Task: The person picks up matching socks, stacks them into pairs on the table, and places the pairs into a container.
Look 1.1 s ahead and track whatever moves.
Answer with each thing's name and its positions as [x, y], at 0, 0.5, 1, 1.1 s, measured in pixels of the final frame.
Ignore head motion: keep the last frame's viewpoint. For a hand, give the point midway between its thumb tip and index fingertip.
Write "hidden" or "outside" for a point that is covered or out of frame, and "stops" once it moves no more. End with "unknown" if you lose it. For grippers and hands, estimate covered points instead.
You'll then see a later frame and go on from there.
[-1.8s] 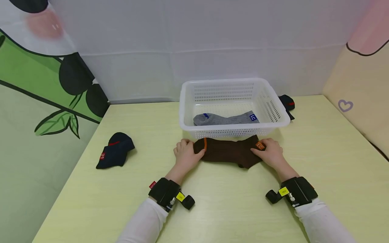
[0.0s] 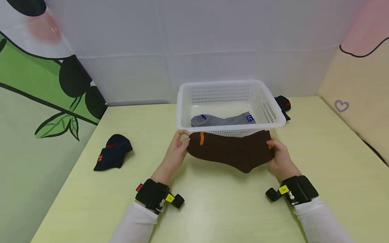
brown socks with orange marks: [231, 150] [226, 113] stops
left hand: [185, 138] [183, 110] [196, 109] [196, 110]
right hand: [260, 141] [251, 100] [243, 99] [242, 101]

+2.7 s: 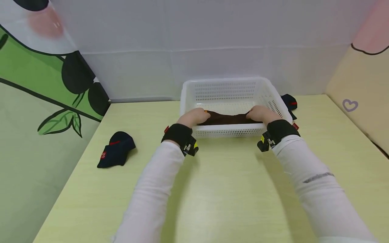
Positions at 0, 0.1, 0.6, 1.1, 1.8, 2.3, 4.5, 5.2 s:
navy sock with red marks: [290, 105] [290, 105] [290, 105] [290, 105] [290, 105] [290, 105] hidden [284, 133]
left hand: [202, 115] [202, 113] [194, 108] [174, 117] [171, 137] [173, 138] stops
right hand: [242, 116] [242, 116] [249, 109] [261, 124] [275, 135] [270, 139] unknown

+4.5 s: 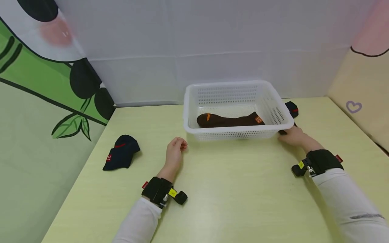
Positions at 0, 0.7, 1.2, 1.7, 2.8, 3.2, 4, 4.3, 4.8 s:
navy sock with red marks: hidden [285, 135] [285, 137] [284, 140] [267, 157] [251, 156] [231, 158] [223, 157] [228, 155]
left hand: [179, 141] [179, 140] [179, 141] [179, 140] [180, 141] [180, 141] [198, 150] [201, 153] [202, 158]

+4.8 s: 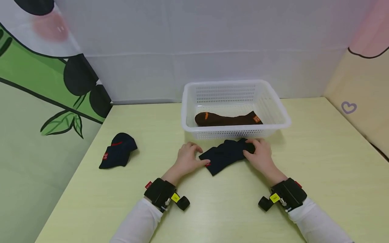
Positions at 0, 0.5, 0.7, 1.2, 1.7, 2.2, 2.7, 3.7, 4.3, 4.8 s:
navy sock with red marks: [226, 154] [227, 153] [226, 149] [226, 151] [227, 151] [228, 151] [227, 150] [222, 157] [218, 156] [214, 157]
left hand: [200, 157] [197, 156] [195, 151] [192, 143] [195, 149] [202, 155] [203, 160] [211, 156] [210, 148] [210, 152]
right hand: [240, 146] [240, 147] [239, 143] [246, 142] [248, 147] [242, 157] [245, 154] [226, 155] [217, 153] [218, 151]

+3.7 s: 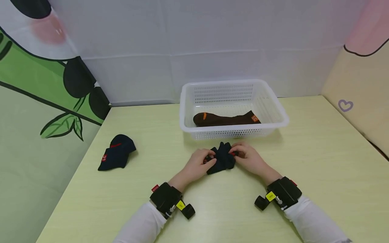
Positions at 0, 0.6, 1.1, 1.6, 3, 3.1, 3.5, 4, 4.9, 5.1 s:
navy sock with red marks: [221, 157] [217, 156] [213, 158] [216, 159] [227, 154] [228, 154] [230, 153] stops
left hand: [210, 157] [209, 148] [209, 152] [206, 148] [192, 146] [194, 148] [194, 148] [197, 152] [199, 165] [200, 164]
right hand: [226, 155] [216, 153] [217, 151] [218, 152] [244, 145] [244, 145] [246, 144] [249, 144] [246, 152] [249, 154]

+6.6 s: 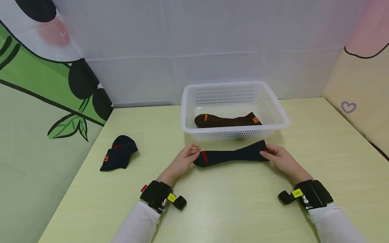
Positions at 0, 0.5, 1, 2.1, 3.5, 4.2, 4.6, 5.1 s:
left hand: [195, 152] [194, 145] [194, 152] [199, 154] [194, 149] [192, 148] [182, 144] [155, 134]

